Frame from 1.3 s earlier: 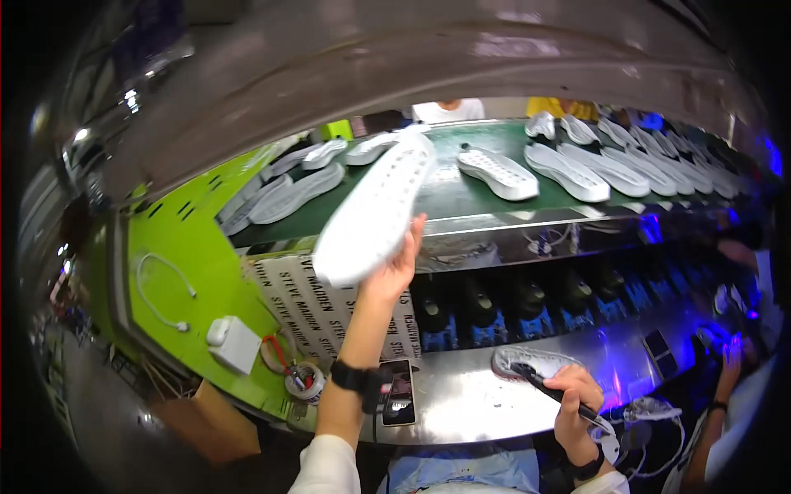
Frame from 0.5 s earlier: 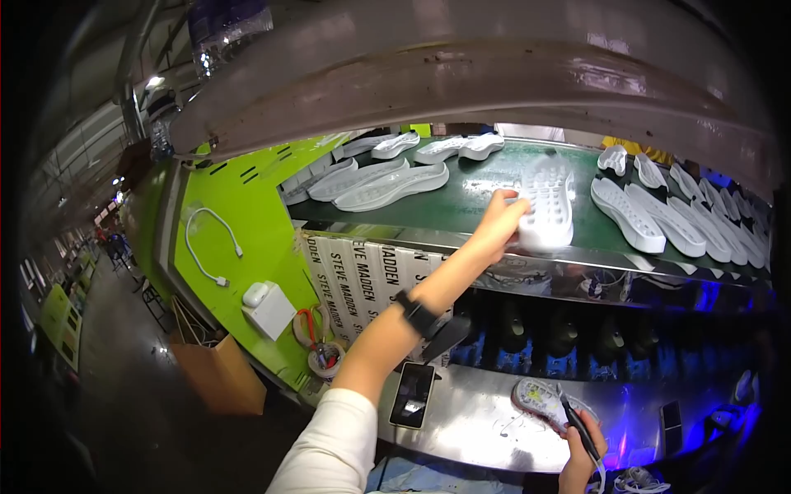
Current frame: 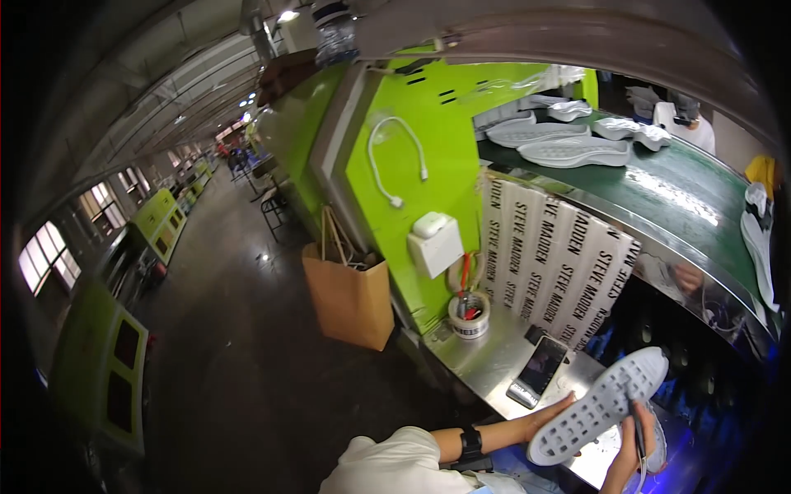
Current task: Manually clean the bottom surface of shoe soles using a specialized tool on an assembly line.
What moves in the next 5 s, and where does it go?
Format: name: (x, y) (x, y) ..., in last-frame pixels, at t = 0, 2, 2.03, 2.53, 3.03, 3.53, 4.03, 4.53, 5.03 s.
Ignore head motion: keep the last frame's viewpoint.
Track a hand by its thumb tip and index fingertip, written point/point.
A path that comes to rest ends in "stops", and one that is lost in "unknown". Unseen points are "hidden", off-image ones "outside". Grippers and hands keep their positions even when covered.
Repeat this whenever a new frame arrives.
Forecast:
black brush tool with hose: (639, 435) (633, 479) (646, 469) (600, 432) (603, 429) (597, 438) (606, 451) (623, 462) (679, 457)
white shoe sole: (599, 405) (595, 431) (609, 424) (614, 398) (618, 383) (634, 374) (655, 402) (645, 431) (626, 415)
left hand: (573, 393)/(595, 412) (611, 416)/(608, 438) (617, 406)/(616, 434) (580, 396)/(606, 410) (591, 366)/(619, 380) (608, 360)/(637, 381) (637, 378)/(650, 412) (644, 413)/(638, 426) (611, 394)/(626, 409)
right hand: (627, 421)/(636, 404) (622, 482)/(626, 467) (636, 476)/(642, 459) (597, 427)/(607, 412) (600, 430)/(609, 415) (590, 435)/(593, 423) (599, 448)/(593, 442) (614, 461)/(610, 455) (683, 447)/(677, 443)

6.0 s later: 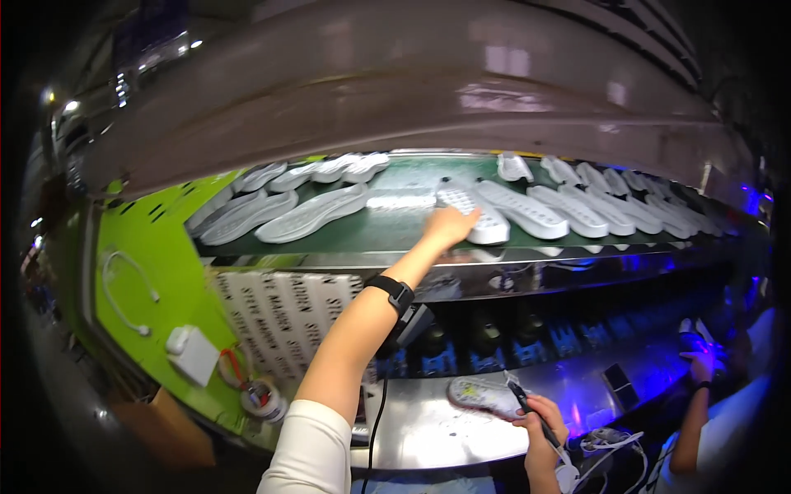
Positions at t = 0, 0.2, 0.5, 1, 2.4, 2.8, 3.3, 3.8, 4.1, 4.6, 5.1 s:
black brush tool with hose: (535, 414) (536, 422) (518, 415) (427, 456) (433, 452) (491, 442) (430, 433) (428, 428) (424, 445) (444, 447) (468, 439)
white shoe sole: (472, 210) (457, 213) (399, 296) (432, 420) (439, 434) (426, 419) (434, 398) (420, 384) (429, 374) (453, 372) (476, 406)
left hand: (478, 214)/(454, 219) (438, 204)/(442, 211) (338, 304)/(367, 288) (386, 421)/(417, 421) (441, 417)/(451, 427) (402, 396)/(421, 405) (397, 423)/(431, 415) (376, 398)/(414, 388) (388, 385)/(435, 384) (405, 378)/(458, 385) (449, 393)/(465, 409)
right hand: (528, 416)/(527, 403) (519, 421)/(522, 405) (506, 420)/(507, 401) (422, 462)/(418, 446) (426, 458)/(415, 446) (484, 456)/(474, 444) (425, 426)/(422, 417) (425, 432)/(420, 419) (418, 448)/(412, 438) (434, 447)/(425, 449) (455, 443)/(448, 442)

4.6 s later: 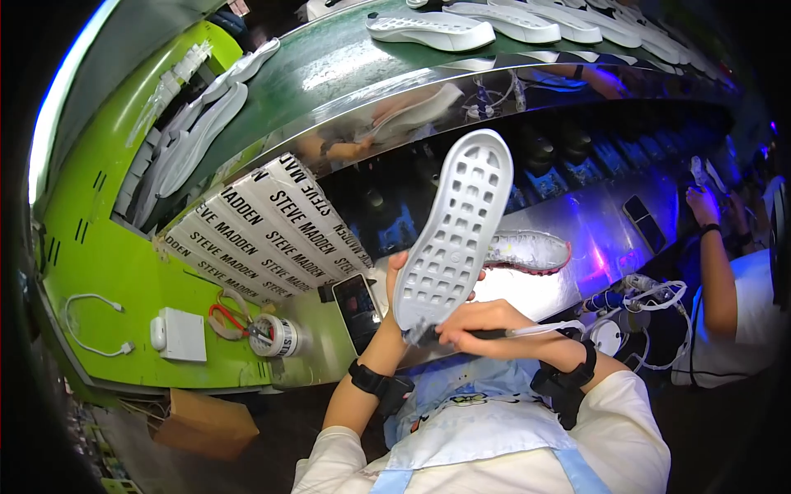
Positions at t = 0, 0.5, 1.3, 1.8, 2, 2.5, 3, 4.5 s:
black brush tool with hose: (470, 333) (496, 319) (496, 266) (478, 340) (486, 321) (486, 328) (496, 344) (533, 285)
white shoe sole: (455, 235) (496, 273) (460, 251) (448, 238) (450, 236) (448, 233) (448, 230) (184, 154)
white shoe sole: (431, 31) (431, 31) (431, 31) (431, 31) (431, 31) (431, 31) (431, 31) (371, 47)
left hand: (400, 254)/(468, 245) (460, 259)/(485, 274) (410, 271)/(462, 252) (405, 265)/(457, 247) (404, 268)/(459, 250) (402, 269)/(457, 242) (393, 278)/(462, 243) (363, 44)/(354, 78)
right hand: (458, 337)/(449, 341) (482, 327)/(474, 327) (485, 257)/(486, 254) (462, 328)/(454, 340) (480, 296)/(463, 317) (475, 306)/(462, 324) (483, 334)/(478, 350) (538, 289)/(513, 270)

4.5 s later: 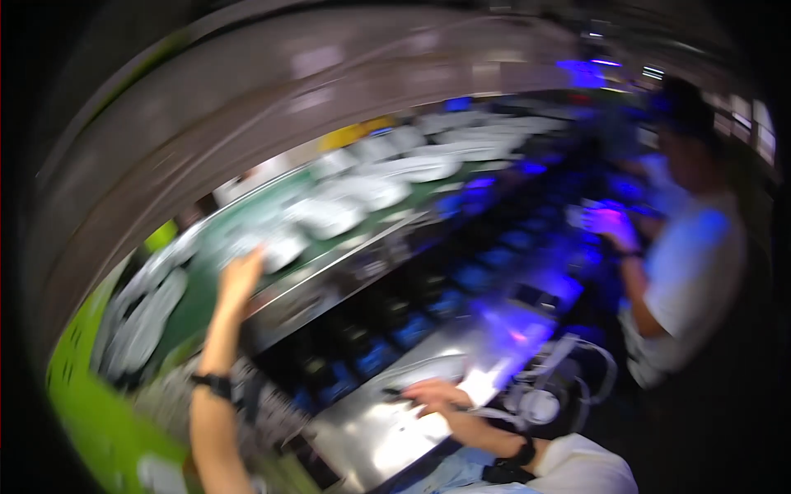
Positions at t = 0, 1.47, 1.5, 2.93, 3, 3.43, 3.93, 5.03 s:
black brush tool with hose: (426, 399) (399, 358) (392, 365) (373, 459) (386, 474) (393, 459) (411, 401) (384, 458)
white shoe sole: (263, 251) (382, 439) (381, 439) (323, 408) (332, 405) (389, 417) (374, 408) (337, 402)
left hand: (258, 246)/(258, 273) (369, 432)/(394, 418) (370, 432)/(395, 418) (309, 425)/(344, 409) (314, 418)/(350, 404) (370, 407)/(393, 407) (331, 416)/(373, 401) (315, 417)/(354, 393)
right hand: (430, 401)/(408, 394) (391, 378)/(384, 368) (387, 371)/(380, 361) (379, 467)/(361, 465) (391, 481)/(371, 482) (396, 465)/(380, 466) (416, 415)/(400, 406) (376, 470)/(364, 465)

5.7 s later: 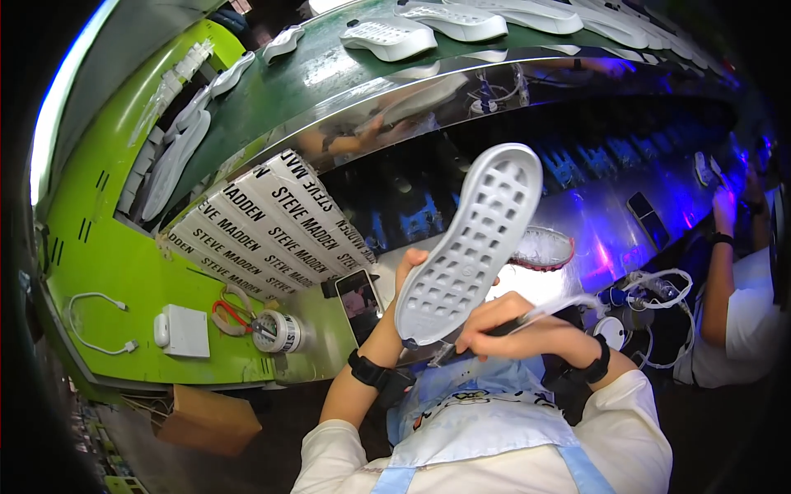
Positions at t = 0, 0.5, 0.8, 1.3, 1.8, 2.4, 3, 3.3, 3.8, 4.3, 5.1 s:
black brush tool with hose: (484, 335) (527, 319) (557, 298) (524, 324) (541, 271) (492, 307) (433, 368) (440, 360) (472, 334) (532, 305) (438, 353)
white shoe sole: (470, 245) (486, 288) (485, 290) (361, 163) (176, 156) stops
white shoe sole: (388, 37) (388, 37) (388, 37) (388, 37) (365, 44) (428, 295) (410, 271) (397, 257) (473, 291) (444, 281) (434, 252)
left hand: (419, 250)/(480, 239) (474, 263)/(492, 275) (477, 277)/(493, 270) (333, 172)/(412, 158) (360, 46)/(344, 60) (391, 313)/(438, 293) (388, 302)/(424, 282) (381, 286)/(420, 269) (451, 270)/(472, 272) (426, 274)/(449, 280) (401, 276)/(450, 255)
right hand: (470, 341)/(461, 344) (510, 332)/(501, 331) (548, 305)/(539, 301) (526, 332)/(505, 327) (536, 269)/(529, 254) (470, 315)/(461, 295) (430, 376)/(412, 366) (433, 373)/(417, 359) (463, 349)/(445, 336) (526, 321)/(514, 305) (435, 359)/(423, 347)

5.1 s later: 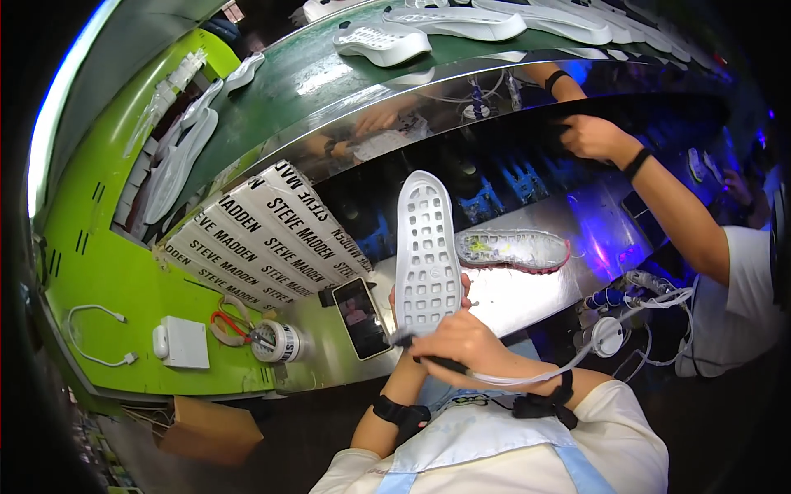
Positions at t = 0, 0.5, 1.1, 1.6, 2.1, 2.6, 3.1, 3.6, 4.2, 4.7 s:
black brush tool with hose: (435, 357) (452, 347) (490, 327) (527, 305) (519, 240) (504, 326) (531, 256) (551, 257) (445, 339) (427, 372)
white shoe sole: (426, 257) (420, 245) (487, 260) (474, 283) (454, 247) (446, 212) (188, 149) stops
white shoe sole: (383, 43) (383, 43) (383, 43) (383, 43) (383, 43) (383, 43) (383, 43) (289, 98) (439, 297) (399, 263)
left hand: (396, 283)/(443, 260) (381, 265)/(435, 242) (433, 253)/(476, 254) (448, 262)/(468, 272) (413, 274)/(469, 258) (359, 265)/(449, 226) (298, 73)/(322, 85) (297, 128)/(301, 109) (414, 312)/(434, 294) (378, 292)/(422, 278)
right hand: (432, 362)/(420, 351) (438, 353)/(431, 348) (470, 339)/(465, 341) (516, 316)/(508, 317) (512, 234)/(507, 230) (499, 305)/(487, 326) (531, 259)/(523, 246) (548, 263)/(546, 243) (448, 340)/(437, 329) (431, 379)/(413, 370)

